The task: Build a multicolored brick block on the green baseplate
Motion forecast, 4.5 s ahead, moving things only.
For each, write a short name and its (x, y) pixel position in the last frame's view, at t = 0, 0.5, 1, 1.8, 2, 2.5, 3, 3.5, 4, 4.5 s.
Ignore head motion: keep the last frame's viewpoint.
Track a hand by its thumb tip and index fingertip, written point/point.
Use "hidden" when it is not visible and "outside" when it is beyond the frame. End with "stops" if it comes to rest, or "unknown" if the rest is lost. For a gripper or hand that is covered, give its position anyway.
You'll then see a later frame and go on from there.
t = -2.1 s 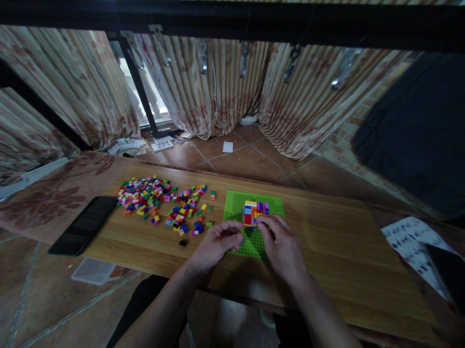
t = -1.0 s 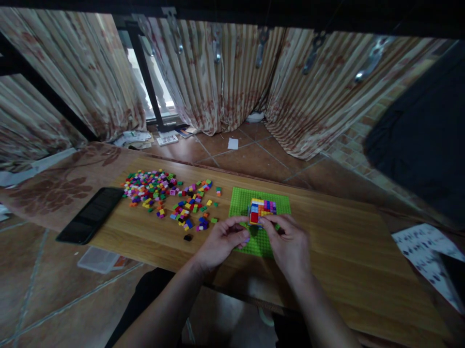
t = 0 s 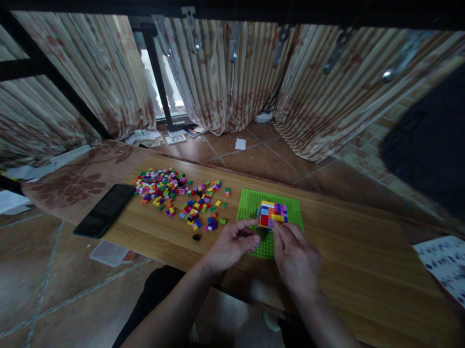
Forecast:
light blue brick: hidden hidden hidden hidden hidden hidden (244, 254) (247, 260) (276, 224) hidden
left hand: (265, 240)/(263, 225) (265, 241)/(262, 225) (261, 237)/(260, 227) (181, 225)/(183, 213) (185, 227)/(190, 216) (193, 224)/(195, 217) (243, 258)/(248, 236) (247, 260)/(251, 236) (249, 260)/(255, 244) (253, 264)/(258, 248)
right hand: (277, 231)/(271, 223) (277, 235)/(270, 222) (289, 224)/(283, 220) (288, 233)/(286, 223) (290, 235)/(288, 222) (286, 238)/(283, 226) (249, 255)/(242, 243) (253, 256)/(243, 248) (280, 230)/(274, 222) (278, 230)/(274, 218)

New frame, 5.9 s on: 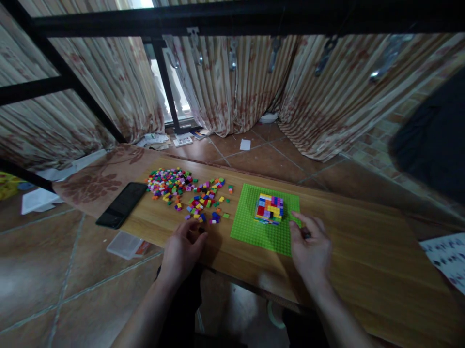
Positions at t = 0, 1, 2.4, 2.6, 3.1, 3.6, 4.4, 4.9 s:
black brick: (201, 230) (261, 232) (272, 211) (272, 211) (271, 210) (272, 208) (276, 207) (276, 207)
left hand: (206, 234)/(201, 226) (267, 239)/(265, 220) (260, 209)/(259, 206) stops
right hand: (293, 223)/(290, 215) (265, 236)/(260, 228) (279, 220)/(273, 211) (279, 220)/(275, 213) (278, 221)/(271, 216) (281, 221)/(275, 215) (306, 213)/(304, 211) (302, 214)/(299, 212)

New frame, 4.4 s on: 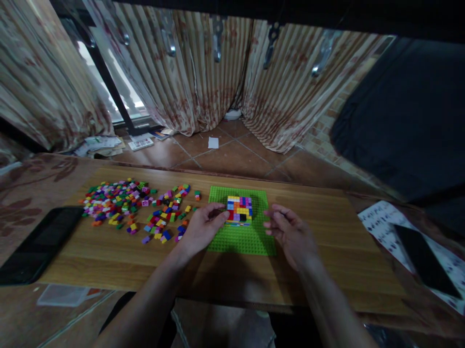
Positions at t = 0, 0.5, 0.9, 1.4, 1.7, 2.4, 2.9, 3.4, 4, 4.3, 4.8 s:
green baseplate with multicolored brick block: (240, 217) (240, 217) (240, 217) (240, 217) (240, 217) (240, 217) (240, 217) (240, 219) (242, 229) (246, 230) (259, 231)
light blue brick: hidden (267, 216) (254, 220) (248, 218) (248, 218) (247, 218) (249, 218) (248, 233) stops
left hand: (231, 214)/(229, 211) (230, 214)/(230, 211) (230, 215)/(230, 212) (231, 215)/(231, 212) (231, 215)/(231, 212) (231, 215)/(229, 212) (230, 211)/(227, 209) (230, 209)/(234, 203) (219, 203)/(222, 208) (212, 201)/(213, 203) (198, 196)/(200, 197)
right hand: (274, 213)/(273, 209) (270, 214)/(268, 211) (257, 223)/(253, 215) (254, 224)/(248, 217) (255, 220)/(250, 218) (249, 214)/(254, 217) (253, 213)/(257, 223) (256, 207)/(247, 203) (238, 234)/(248, 199) (247, 235)/(257, 198) (270, 236)/(278, 194)

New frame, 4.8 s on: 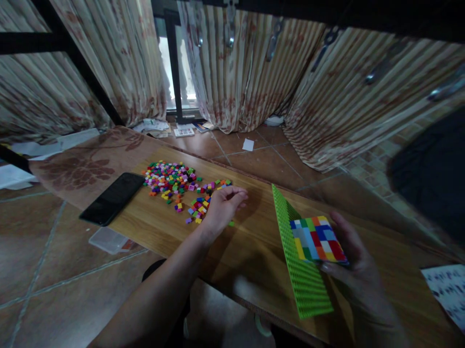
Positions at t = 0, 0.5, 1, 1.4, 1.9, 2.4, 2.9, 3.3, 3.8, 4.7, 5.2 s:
green baseplate with multicolored brick block: (302, 246) (278, 243) (277, 243) (282, 240) stops
lime green brick: (231, 223) (231, 223) (231, 223) (231, 223) (234, 223) (238, 222) (237, 226) (236, 229) (235, 233) (229, 228) hidden
magenta brick: hidden hidden hidden hidden hidden hidden hidden hidden hidden (230, 182) (271, 221)
light pink brick: hidden hidden hidden hidden hidden hidden hidden hidden hidden (227, 183) (265, 218)
left hand: (248, 193)/(248, 195) (237, 188)/(235, 190) (214, 179)/(212, 181) (230, 190)/(230, 193) (245, 201)/(250, 202) (248, 196)/(249, 196) (251, 203)/(255, 205) (240, 197)/(246, 198) (208, 185)/(209, 181) (232, 185)/(230, 179) (270, 226)/(273, 215)
right hand: (317, 256)/(332, 216) (277, 248)/(296, 213) (278, 245)/(294, 211) (246, 241)/(238, 226) (233, 227)/(224, 217) (245, 229)/(234, 230) (236, 232)/(226, 224) (238, 235)/(230, 225) (238, 237)/(232, 228) (238, 231)/(232, 221) (267, 225)/(268, 215)

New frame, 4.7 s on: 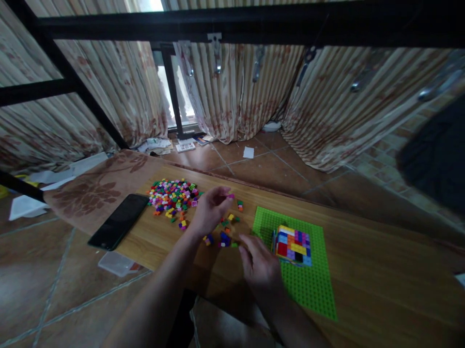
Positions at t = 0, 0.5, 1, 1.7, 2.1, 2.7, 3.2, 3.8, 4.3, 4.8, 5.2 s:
magenta brick: (231, 196) (290, 235) (293, 244) (302, 247) (308, 242) (318, 228) (306, 226) (306, 225) (302, 227) stops
light pink brick: (228, 197) (269, 232) (273, 240) (277, 243) (272, 231) hidden hidden hidden hidden hidden hidden
left hand: (233, 199)/(231, 192) (276, 240)/(278, 228) (282, 247)/(279, 240) (287, 252)/(283, 243) (275, 237)/(274, 226) (234, 225)/(243, 227) (265, 227)/(272, 219) (278, 232)/(288, 226) (277, 233)/(288, 225) (277, 233)/(289, 227) (286, 227)/(292, 230)
right hand: (244, 247)/(237, 236) (273, 239)/(273, 228) (277, 244)/(270, 243) (283, 247)/(273, 246) (289, 246)/(283, 238) (308, 229)/(303, 226) (301, 228)/(291, 226) (300, 228)/(292, 225) (296, 228)/(286, 225) stops

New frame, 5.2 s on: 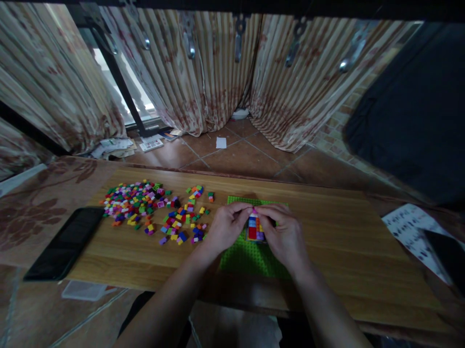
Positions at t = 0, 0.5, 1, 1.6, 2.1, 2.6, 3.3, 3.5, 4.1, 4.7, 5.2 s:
dark blue brick: hidden hidden hidden hidden hidden (203, 193) (239, 204) (246, 217) (258, 208) (248, 210) (248, 210)
left hand: (252, 210)/(258, 212) (253, 211)/(259, 212) (253, 212)/(259, 213) (235, 201)/(238, 195) (202, 196)/(206, 189) (206, 195)/(209, 188) (239, 207)/(244, 192) (246, 214)/(254, 199) (240, 205)/(243, 202) (247, 207)/(252, 208) (251, 206)/(252, 208)
right hand: (260, 213)/(251, 212) (259, 206)/(255, 209) (257, 207)/(256, 209) (257, 208)/(256, 211) (259, 211)/(256, 213) (257, 208)/(254, 212) (254, 212)/(250, 202) (248, 223)/(242, 214) (262, 210)/(257, 206) (252, 210)/(250, 204) (251, 207)/(250, 204)

